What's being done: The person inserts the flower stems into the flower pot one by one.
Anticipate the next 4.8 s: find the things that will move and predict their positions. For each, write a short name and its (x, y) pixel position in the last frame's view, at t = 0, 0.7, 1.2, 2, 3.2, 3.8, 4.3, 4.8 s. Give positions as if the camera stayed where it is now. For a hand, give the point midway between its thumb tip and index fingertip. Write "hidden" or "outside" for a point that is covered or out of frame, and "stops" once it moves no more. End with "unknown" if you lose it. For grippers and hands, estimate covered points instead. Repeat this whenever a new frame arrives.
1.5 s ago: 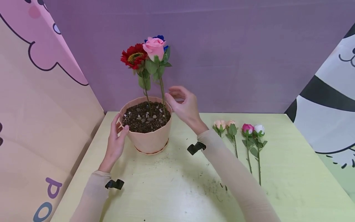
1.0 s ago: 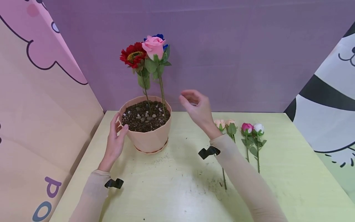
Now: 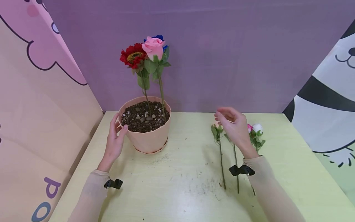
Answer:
white rose: (258, 143) (258, 143) (258, 143) (259, 158) (261, 157) (267, 143) (271, 133) (265, 120)
right hand: (222, 112) (258, 135) (262, 150) (261, 154) (261, 152) (263, 138) (263, 129) (255, 120)

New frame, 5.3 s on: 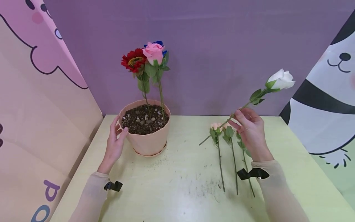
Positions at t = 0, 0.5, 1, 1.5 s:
white rose: (247, 105) (227, 88) (205, 78) (170, 77)
right hand: (241, 111) (220, 98) (199, 92) (172, 92)

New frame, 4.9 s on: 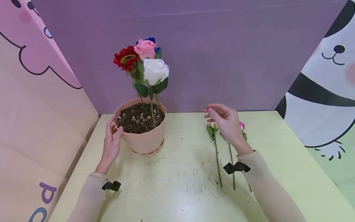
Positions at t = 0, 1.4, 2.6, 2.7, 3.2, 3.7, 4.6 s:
magenta rose: (243, 134) (242, 153) (243, 136) (243, 133) (240, 126) (236, 119) (231, 110)
right hand: (213, 109) (244, 147) (246, 132) (246, 130) (244, 124) (240, 118) (233, 112)

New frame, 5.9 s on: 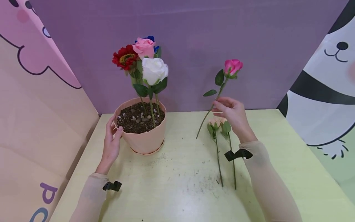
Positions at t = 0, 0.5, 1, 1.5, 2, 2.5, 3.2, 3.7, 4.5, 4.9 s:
magenta rose: (219, 96) (213, 89) (208, 81) (192, 68) (171, 72) (166, 84) (167, 87) stops
right hand: (219, 102) (213, 97) (207, 90) (193, 79) (177, 82) (171, 91) (174, 96) (177, 95) (198, 97) (214, 102)

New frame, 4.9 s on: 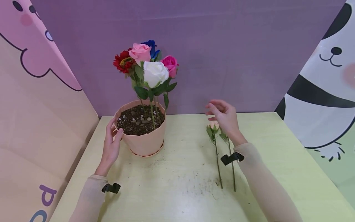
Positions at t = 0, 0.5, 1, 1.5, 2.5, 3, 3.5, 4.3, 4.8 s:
peach rose: (230, 150) (230, 150) (230, 150) (231, 152) (227, 132) (214, 117) (192, 112) (143, 94) (135, 92)
right hand: (213, 105) (230, 117) (237, 133) (234, 139) (233, 122) (219, 115) (198, 113) (152, 102) (145, 98)

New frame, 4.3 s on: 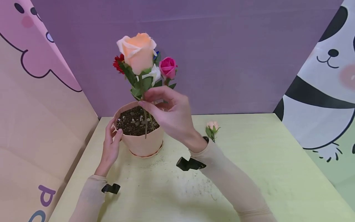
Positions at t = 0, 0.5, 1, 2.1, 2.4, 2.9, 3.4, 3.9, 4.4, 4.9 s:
peach rose: (143, 94) (134, 92) (133, 99) (133, 100) (132, 101) (136, 100) (137, 99) (139, 103) (144, 105) (144, 104)
right hand: (151, 102) (145, 98) (145, 104) (142, 106) (143, 107) (148, 107) (147, 106) (145, 110) (153, 112) (175, 113)

